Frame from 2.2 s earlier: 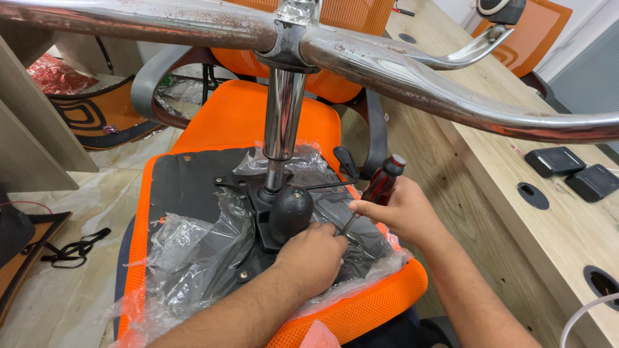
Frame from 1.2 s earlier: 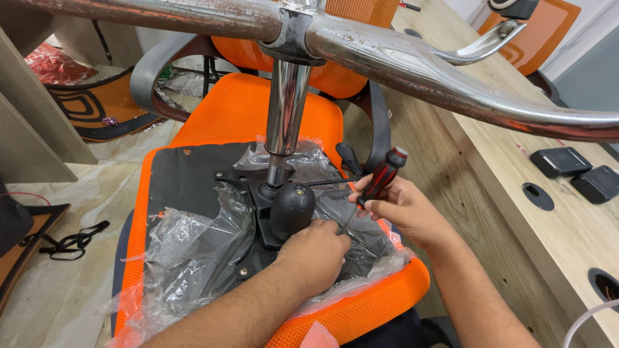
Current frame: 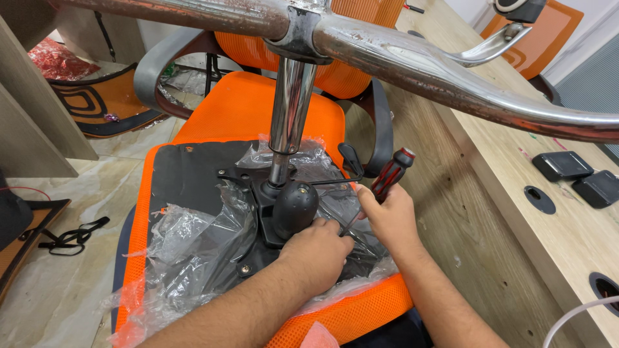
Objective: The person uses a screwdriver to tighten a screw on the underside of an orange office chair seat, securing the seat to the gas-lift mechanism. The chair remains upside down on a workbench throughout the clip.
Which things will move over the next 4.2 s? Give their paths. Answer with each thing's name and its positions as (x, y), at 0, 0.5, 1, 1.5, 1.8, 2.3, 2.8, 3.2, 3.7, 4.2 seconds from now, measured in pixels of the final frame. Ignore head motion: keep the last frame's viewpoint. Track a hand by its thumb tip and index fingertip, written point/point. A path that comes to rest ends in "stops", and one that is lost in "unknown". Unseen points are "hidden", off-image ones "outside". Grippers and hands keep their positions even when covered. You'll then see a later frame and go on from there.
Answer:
red and black screwdriver: (381, 187) (379, 186) (384, 187) (376, 189) (376, 183) (382, 185) (378, 187) (463, 143) (332, 212) (332, 212)
left hand: (342, 264)/(342, 253) (342, 264)/(343, 254) (342, 265)/(342, 251) (342, 264)/(341, 252) (342, 265)/(343, 251) (342, 265)/(343, 250) (343, 264)/(342, 251) (348, 263)/(345, 252) (354, 275)/(337, 270) (323, 255)/(331, 234)
right hand: (358, 188)/(367, 197) (352, 195)/(361, 197) (361, 200)/(365, 196) (362, 209)/(357, 192) (354, 191)/(367, 189) (358, 188)/(373, 188) (352, 204)/(364, 198) (492, 137)/(476, 129) (337, 225)/(352, 219) (338, 225)/(350, 218)

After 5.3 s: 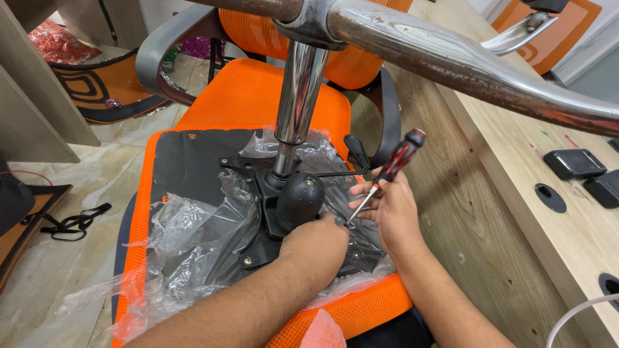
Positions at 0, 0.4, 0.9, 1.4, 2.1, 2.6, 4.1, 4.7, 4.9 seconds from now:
red and black screwdriver: (389, 172) (371, 178) (381, 181) stops
left hand: (327, 255)/(334, 242) (326, 248)/(334, 234) (327, 251)/(333, 242) (343, 250)/(336, 246) (345, 253)/(336, 245) stops
right hand: (384, 181)/(376, 172) (367, 198)/(357, 183) (372, 197)/(368, 181) (371, 193)/(370, 181) (373, 194)/(376, 186) (368, 188)/(373, 185) (367, 187)/(376, 182) (363, 189)/(375, 181) (360, 191)/(373, 182)

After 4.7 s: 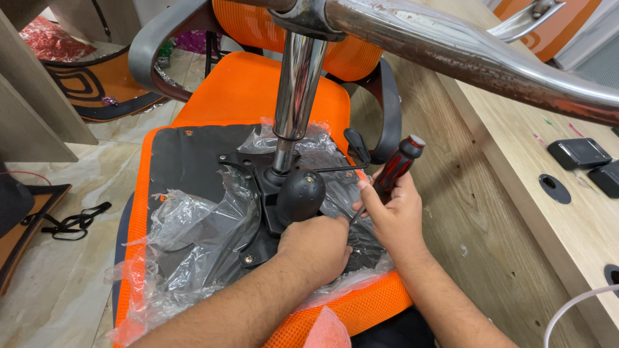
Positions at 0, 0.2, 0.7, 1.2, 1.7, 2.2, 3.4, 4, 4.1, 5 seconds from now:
red and black screwdriver: (388, 177) (386, 176) (381, 176) (379, 178) (388, 181) (390, 181) (369, 171) (377, 178) (375, 176) (377, 187)
right hand: (363, 185)/(375, 176) (360, 186)/(373, 177) (358, 195)/(372, 171) (362, 195)/(371, 167) (357, 183)/(372, 183) (364, 181)/(373, 182) (352, 191)/(352, 180) (370, 192)/(359, 177) (369, 192)/(356, 177) (345, 196)/(355, 194)

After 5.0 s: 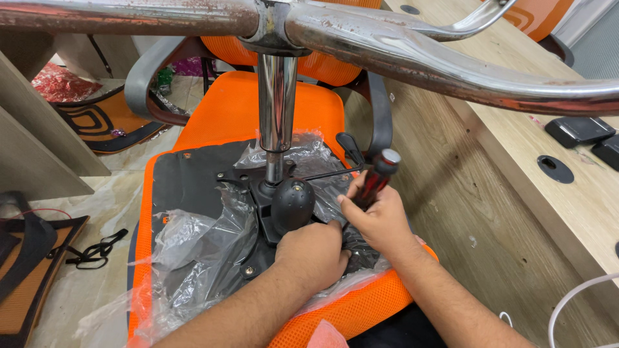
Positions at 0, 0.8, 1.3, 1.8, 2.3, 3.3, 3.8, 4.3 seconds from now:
red and black screwdriver: (370, 188) (370, 181) (354, 175) (375, 176) (371, 178) (374, 177) (369, 181) (347, 178)
right hand: (340, 200)/(350, 197) (351, 192)/(347, 187) (346, 198)/(342, 186) (369, 189)/(356, 179) (346, 190)/(354, 181) (361, 186)/(354, 176) (344, 192)/(352, 190) (343, 198)/(335, 190)

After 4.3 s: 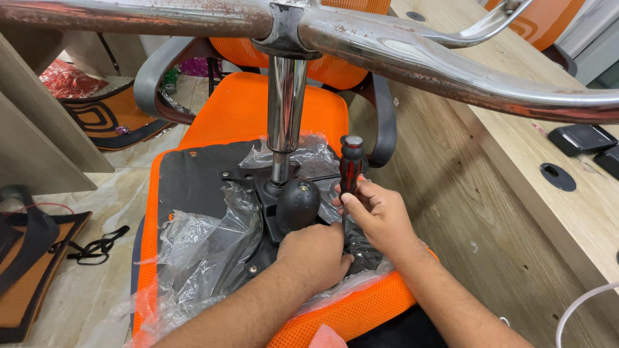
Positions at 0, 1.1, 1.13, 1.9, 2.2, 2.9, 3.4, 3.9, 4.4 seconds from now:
red and black screwdriver: (349, 179) (359, 178) (361, 178) (364, 178) (366, 175) (358, 170) (360, 172) stops
left hand: (348, 263)/(331, 245) (349, 261)/(332, 243) (349, 261)/(332, 242) (349, 262)/(332, 243) (348, 261)/(332, 244) (349, 262)/(332, 245) (350, 262)/(331, 242) (362, 249)/(342, 223) (360, 254)/(341, 228)
right hand: (345, 198)/(338, 191) (347, 199)/(349, 189) (348, 199)/(349, 189) (358, 198)/(351, 180) (348, 190)/(358, 169) (354, 188)/(356, 160) (352, 189)/(365, 163) (350, 189)/(359, 167) (361, 184)/(369, 157)

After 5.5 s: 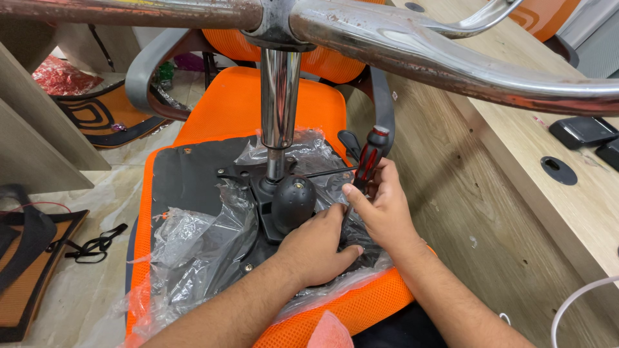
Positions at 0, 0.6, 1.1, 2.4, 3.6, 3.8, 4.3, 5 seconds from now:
right hand: (348, 190)/(362, 162) (356, 192)/(364, 162) (352, 186)/(362, 162) (364, 181)/(364, 161) (378, 155)/(350, 159) (383, 146)/(356, 157) (395, 149)/(351, 158) (387, 145)/(357, 162)

